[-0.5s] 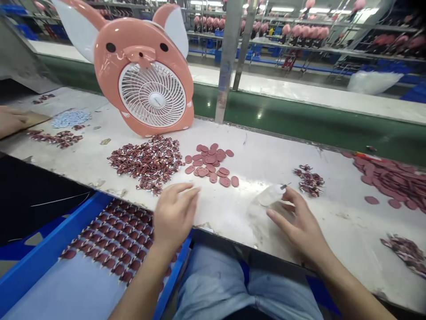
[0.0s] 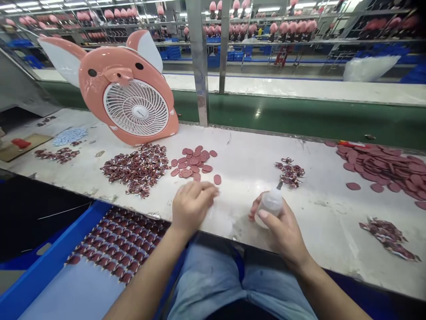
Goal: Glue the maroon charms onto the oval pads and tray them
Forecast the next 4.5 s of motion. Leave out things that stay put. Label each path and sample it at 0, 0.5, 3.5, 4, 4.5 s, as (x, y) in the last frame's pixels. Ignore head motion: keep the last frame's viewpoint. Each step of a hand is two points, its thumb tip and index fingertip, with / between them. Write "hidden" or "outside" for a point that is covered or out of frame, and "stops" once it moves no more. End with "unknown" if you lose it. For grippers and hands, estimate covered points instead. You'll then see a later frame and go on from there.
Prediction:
clear glue bottle: (270, 207) (273, 250) hidden hidden (328, 306)
maroon oval pad: hidden (247, 260) (236, 269) stops
left hand: (214, 197)/(218, 196) (250, 279)/(252, 247) (236, 283)/(236, 256) stops
right hand: (254, 208)/(254, 204) (255, 260)/(257, 245) unknown

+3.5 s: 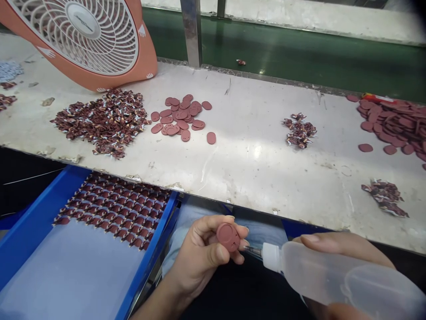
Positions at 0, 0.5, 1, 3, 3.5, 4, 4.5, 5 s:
clear glue bottle: hidden hidden (344, 278) (246, 123) stops
maroon oval pad: (228, 237) (229, 236) (229, 238) hidden hidden (237, 227) (233, 245) (232, 241)
maroon charm: (241, 62) (241, 62) (241, 62) (329, 90) (316, 126) (350, 182) (256, 253) (239, 246)

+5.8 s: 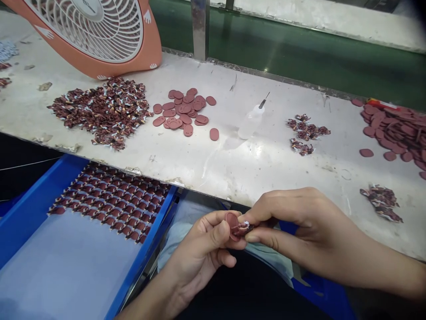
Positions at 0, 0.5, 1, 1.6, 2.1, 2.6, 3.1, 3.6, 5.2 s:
maroon oval pad: (233, 225) (232, 220) (232, 220) (231, 221) (236, 237) (236, 237) (231, 223) (226, 227) (201, 202)
maroon charm: (242, 228) (240, 221) (240, 220) (239, 223) (251, 257) (251, 262) (239, 232) (231, 223) (190, 215)
left hand: (228, 223)/(238, 222) (230, 215)/(236, 219) (231, 215)/(235, 220) (230, 218)/(236, 220) (240, 251)/(239, 227) (240, 256)/(239, 229) (230, 225)/(239, 219) (219, 217)/(229, 220) (199, 215)/(195, 219)
right hand: (247, 233)/(242, 230) (249, 229)/(241, 230) (248, 229)/(245, 234) (248, 228)/(241, 231) (261, 264)/(249, 262) unknown

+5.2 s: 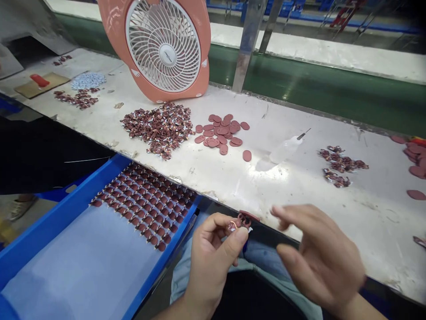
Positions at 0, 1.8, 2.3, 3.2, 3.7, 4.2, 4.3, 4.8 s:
maroon oval pad: (248, 217) (94, 212) (98, 210) (104, 207) stops
maroon charm: (238, 227) (85, 214) (92, 211) (103, 205) stops
maroon oval pad: hidden hidden hidden hidden hidden (252, 252) (251, 245) (233, 233)
left hand: (246, 229)/(236, 232) (92, 212)/(87, 212) unknown

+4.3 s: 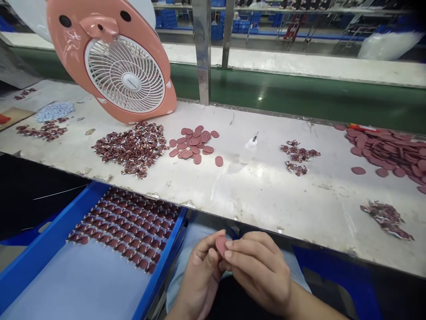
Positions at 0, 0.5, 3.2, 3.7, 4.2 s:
clear glue bottle: (249, 150) (249, 150) hidden (313, 269) hidden
maroon oval pad: (222, 245) (206, 238) (229, 241) stops
left hand: (216, 251)/(221, 236) (193, 235)/(205, 225) (229, 246)/(229, 227) (227, 246)/(228, 228) (226, 245)/(226, 226)
right hand: (234, 257)/(225, 256) (248, 165)/(261, 140) unknown

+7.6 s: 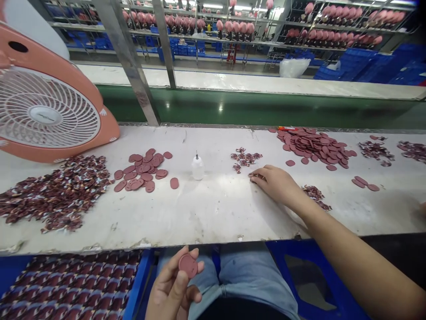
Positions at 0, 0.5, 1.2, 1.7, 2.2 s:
maroon oval pad: hidden (201, 270) (202, 278) (206, 277) (207, 282)
maroon charm: (254, 177) (235, 228) (208, 270) (208, 275) (211, 280)
right hand: (251, 178)/(254, 177) (236, 228)/(232, 223) (215, 274)/(209, 274) (219, 280)/(212, 281) (222, 284)/(214, 290)

